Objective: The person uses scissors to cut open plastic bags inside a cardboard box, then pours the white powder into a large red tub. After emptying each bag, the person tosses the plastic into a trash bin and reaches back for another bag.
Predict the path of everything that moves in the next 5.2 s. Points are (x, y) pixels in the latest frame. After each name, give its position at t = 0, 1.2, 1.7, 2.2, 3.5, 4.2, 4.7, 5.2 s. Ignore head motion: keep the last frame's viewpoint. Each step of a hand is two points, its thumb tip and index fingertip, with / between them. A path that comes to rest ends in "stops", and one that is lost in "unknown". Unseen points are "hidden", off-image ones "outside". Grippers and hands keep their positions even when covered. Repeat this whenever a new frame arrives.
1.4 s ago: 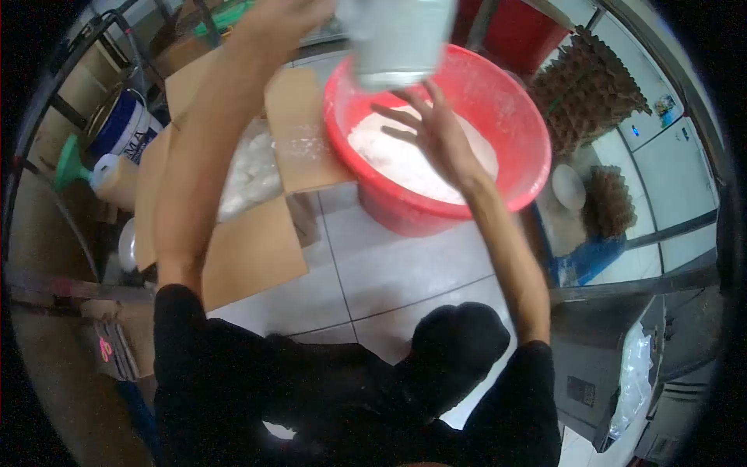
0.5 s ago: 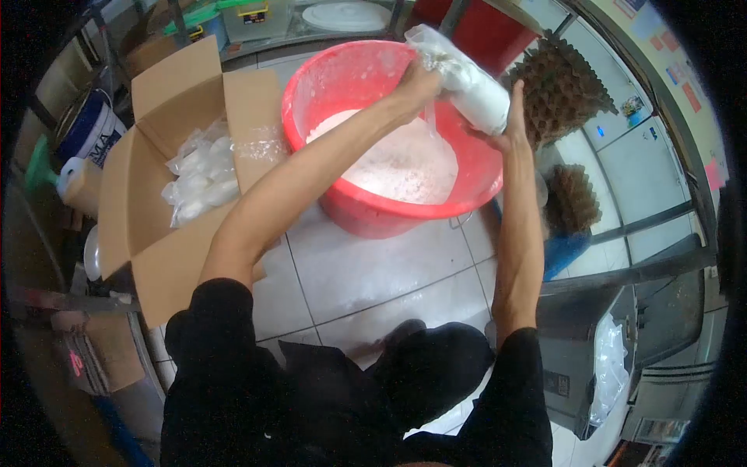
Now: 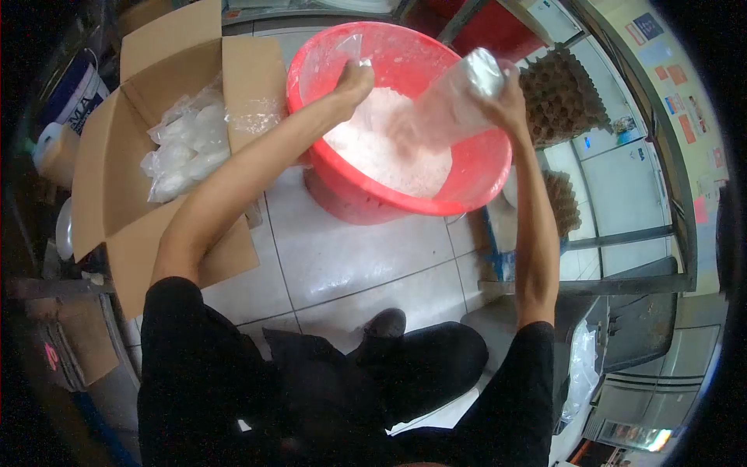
clear plastic bag of white powder: (449, 105) (448, 94) (451, 87) (458, 78) (430, 90) (472, 88) (628, 346) hidden
left hand: (371, 61)/(372, 67) (461, 78)/(458, 47) (448, 43)/(443, 22) (391, 26)/(370, 15) (426, 104)/(424, 61) (363, 78)/(369, 28) (295, 141)/(300, 111) (168, 210)/(174, 192)
right hand: (472, 86)/(506, 66) (495, 92)/(491, 90) (494, 37)/(490, 55) (481, 9)/(487, 23) (434, 91)/(438, 83) (501, 112)/(500, 105) (628, 377)/(631, 374) (597, 344)/(602, 336)

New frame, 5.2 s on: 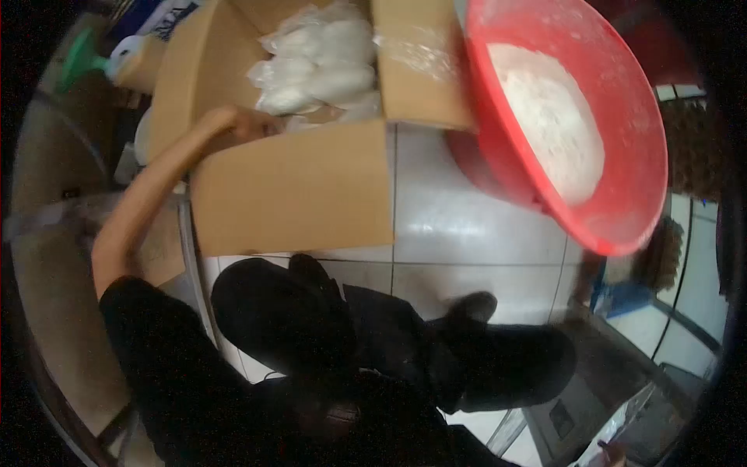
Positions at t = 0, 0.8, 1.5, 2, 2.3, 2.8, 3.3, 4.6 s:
clear plastic bag of white powder: hidden hidden (293, 116) (303, 123) (305, 117) (277, 99) outside (672, 131)
left hand: (278, 133)/(288, 112) (285, 123)/(285, 121) (275, 92)/(275, 91) (277, 122)/(284, 105) (281, 118)/(294, 96) (252, 108)/(253, 75) unknown
right hand: (625, 424)/(632, 419) (648, 384)/(660, 365) (641, 344)/(643, 329) (627, 320)/(627, 308) (620, 340)/(619, 330) (615, 335)/(623, 325) (516, 189)/(590, 109) unknown

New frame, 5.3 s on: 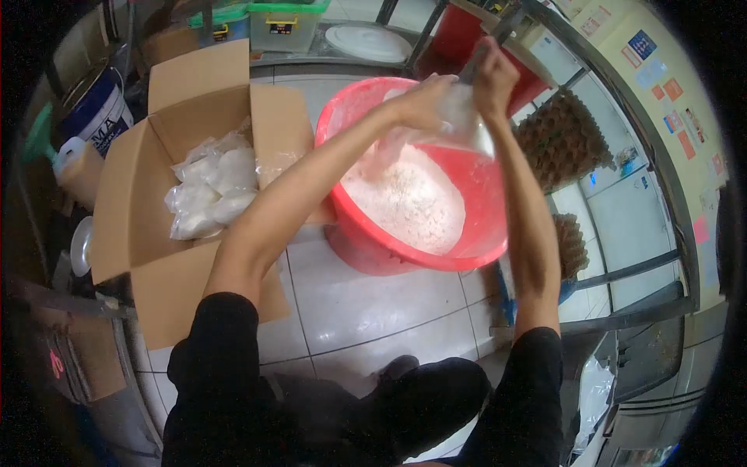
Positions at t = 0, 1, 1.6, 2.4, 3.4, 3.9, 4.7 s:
clear plastic bag of white powder: (441, 123) (483, 163) (476, 165) (481, 134) (475, 145) (471, 143) (548, 174)
left hand: (449, 128)/(456, 78) (492, 160)/(496, 130) (481, 138)/(484, 138) (442, 117)/(443, 103) (254, 147)/(261, 138) (243, 168)/(248, 160) (215, 190)/(220, 181)
right hand: (483, 48)/(474, 46) (524, 87)/(516, 96) (513, 150)/(508, 151) (521, 127)/(527, 139) (515, 142)/(522, 159) (511, 141)/(517, 156) (580, 224)/(571, 219)

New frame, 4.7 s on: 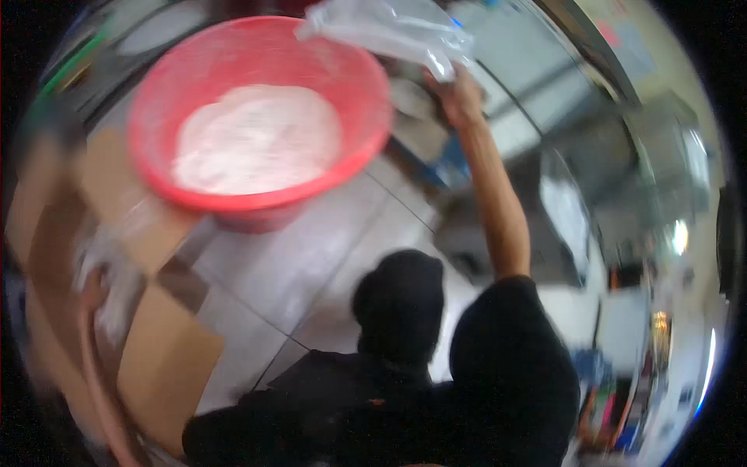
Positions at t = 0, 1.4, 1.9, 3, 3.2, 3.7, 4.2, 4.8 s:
clear plastic bag of white powder: (394, 30) hidden hidden (568, 210) stops
clear plastic bag of white powder: hidden hidden (123, 324) (315, 76) (327, 42) (351, 34) (289, 79) (275, 50)
left hand: (107, 278)/(105, 265) (121, 328)/(120, 328) (109, 330)/(111, 325) outside outside outside (136, 83)/(138, 62) (188, 72)/(178, 53)
right hand: (458, 62)/(444, 61) (526, 193)/(532, 199) (473, 189)/(480, 189) (310, 69)/(273, 67) (352, 37)/(312, 38) (369, 33)/(339, 26) (305, 20)/(320, 27) outside

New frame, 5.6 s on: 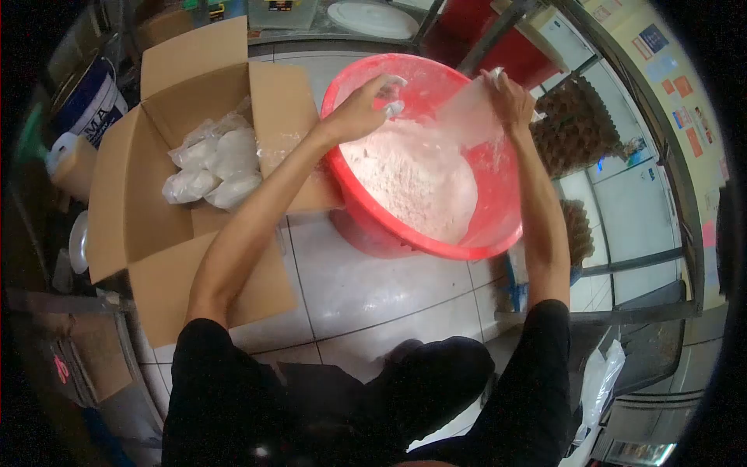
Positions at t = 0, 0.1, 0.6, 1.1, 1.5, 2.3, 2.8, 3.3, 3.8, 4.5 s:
clear plastic bag of white powder: (469, 114) (469, 105) (468, 116) (457, 134) (470, 134) (478, 121) (473, 124) (484, 115) (565, 213) (599, 398)
left hand: (401, 107)/(403, 86) (401, 109)/(402, 88) (415, 128)/(419, 107) (456, 121)/(459, 111) (454, 114)/(456, 110) (441, 91)/(443, 87) (440, 95)/(438, 66) (302, 93)/(303, 65) unknown
right hand: (493, 74)/(509, 88) (491, 76)/(506, 88) (496, 81)/(509, 93) (484, 101)/(499, 103) (486, 144)/(493, 133) (533, 99)/(529, 101) (515, 103)/(520, 103) (529, 100)/(534, 104) (612, 234)/(614, 229) (614, 415)/(616, 409)

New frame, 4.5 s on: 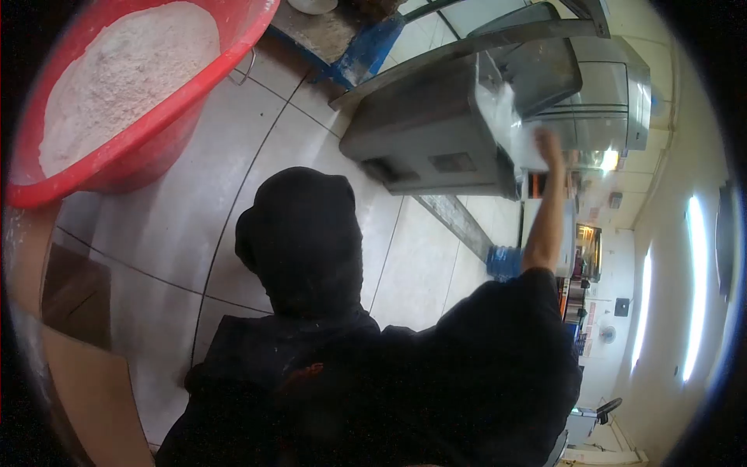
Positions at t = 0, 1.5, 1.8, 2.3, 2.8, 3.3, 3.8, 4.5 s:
right hand: (542, 141)/(540, 135) (207, 140)/(186, 109) unknown

